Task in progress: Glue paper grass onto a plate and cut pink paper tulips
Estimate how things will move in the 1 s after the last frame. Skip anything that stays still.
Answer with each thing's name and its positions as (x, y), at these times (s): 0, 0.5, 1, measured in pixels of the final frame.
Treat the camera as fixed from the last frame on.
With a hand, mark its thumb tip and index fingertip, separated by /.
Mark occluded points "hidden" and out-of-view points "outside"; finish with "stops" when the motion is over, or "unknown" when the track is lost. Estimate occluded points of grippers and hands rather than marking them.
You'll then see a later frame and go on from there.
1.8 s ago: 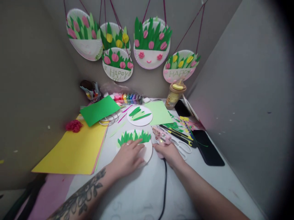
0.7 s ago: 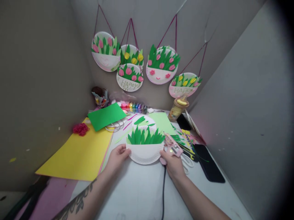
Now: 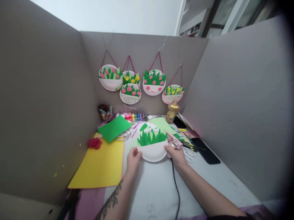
white paper plate with green grass: (153, 145) (155, 150) (156, 154)
pink hot glue gun: (174, 142) (174, 142) (180, 147)
left hand: (142, 151)/(141, 149) (143, 158)/(144, 162) (145, 157)/(142, 166)
right hand: (165, 146)/(167, 143) (168, 146)/(171, 148) (179, 145)/(178, 144)

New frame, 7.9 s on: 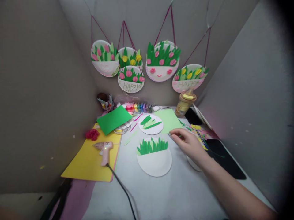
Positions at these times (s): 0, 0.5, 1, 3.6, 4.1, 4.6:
dark green paper sheet: (114, 120) (114, 120) (114, 120) (114, 120) (114, 118) (102, 92)
thin light green paper strips: (130, 137) (136, 132) (143, 124) hidden hidden hidden
right hand: (173, 135)/(170, 134) (171, 152)/(167, 152) (175, 148)/(172, 149) unknown

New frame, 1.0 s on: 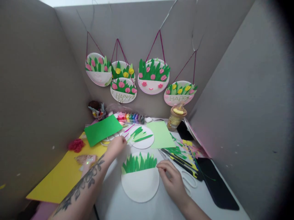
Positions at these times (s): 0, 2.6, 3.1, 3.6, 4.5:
dark green paper sheet: (103, 130) (103, 130) (103, 128) (89, 102) hidden
left hand: (125, 142)/(125, 145) (115, 159)/(118, 160) (102, 147)/(106, 142) (81, 126)/(87, 120) (128, 167)/(133, 165)

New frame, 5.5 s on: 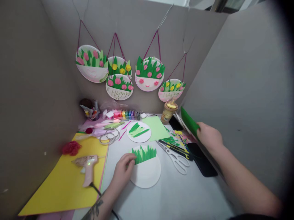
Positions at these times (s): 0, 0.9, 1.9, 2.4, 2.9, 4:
dark green paper sheet: (190, 123) (204, 120) stops
pink paper sheet: (189, 135) (189, 135) (194, 124) (200, 119) (154, 136) (126, 153)
left hand: (133, 160)/(137, 159) (133, 159)/(135, 158) (134, 158)/(134, 158) (133, 158)/(134, 157) (139, 168)/(139, 156) (116, 157)/(116, 151)
right hand: (197, 128)/(196, 126) (194, 137)/(196, 137) (205, 130)/(202, 131) (212, 127)/(209, 128) (179, 163)/(174, 163) (159, 162)/(162, 154)

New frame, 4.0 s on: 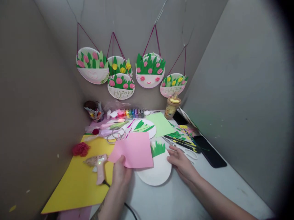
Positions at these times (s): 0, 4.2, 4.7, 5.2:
white paper plate with green grass: (155, 164) (147, 126) stops
pink paper sheet: (133, 150) (144, 151) stops
pink and yellow paper scraps: (186, 130) (186, 130) (186, 130) (181, 122)
left hand: (124, 155)/(124, 149) (136, 152)/(135, 146) (129, 155)/(128, 151) (128, 157)/(129, 154)
right hand: (167, 156)/(169, 148) (195, 138)/(191, 138) (183, 129)/(184, 129) (190, 123)/(191, 117)

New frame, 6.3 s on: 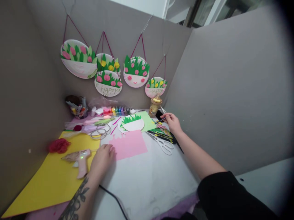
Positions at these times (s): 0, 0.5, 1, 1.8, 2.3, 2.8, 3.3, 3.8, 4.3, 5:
pink paper sheet: (128, 145) (128, 145) (128, 145) (128, 145) (128, 145) (128, 145) (130, 145) (134, 140) (129, 143) (126, 145)
dark blue pencil: (161, 119) (164, 119) (164, 120) (172, 144) (185, 143) (186, 145) (152, 141) (155, 143) (157, 138) (161, 135)
left hand: (113, 148)/(113, 148) (114, 149)/(114, 149) (114, 149)/(114, 150) (116, 150)/(115, 149) (118, 152)/(118, 152) (117, 152)/(117, 151) (114, 155)/(114, 152) (115, 152)/(121, 147) (112, 147)/(107, 138) (105, 144)/(105, 134)
right hand: (166, 114)/(163, 116) (166, 115)/(165, 117) (165, 117)/(163, 119) (170, 143)/(167, 145) (180, 146)/(187, 145) (184, 148)/(190, 148) (142, 140)/(144, 139) (147, 135)/(147, 135) (147, 137)/(149, 134) (154, 132)/(154, 133)

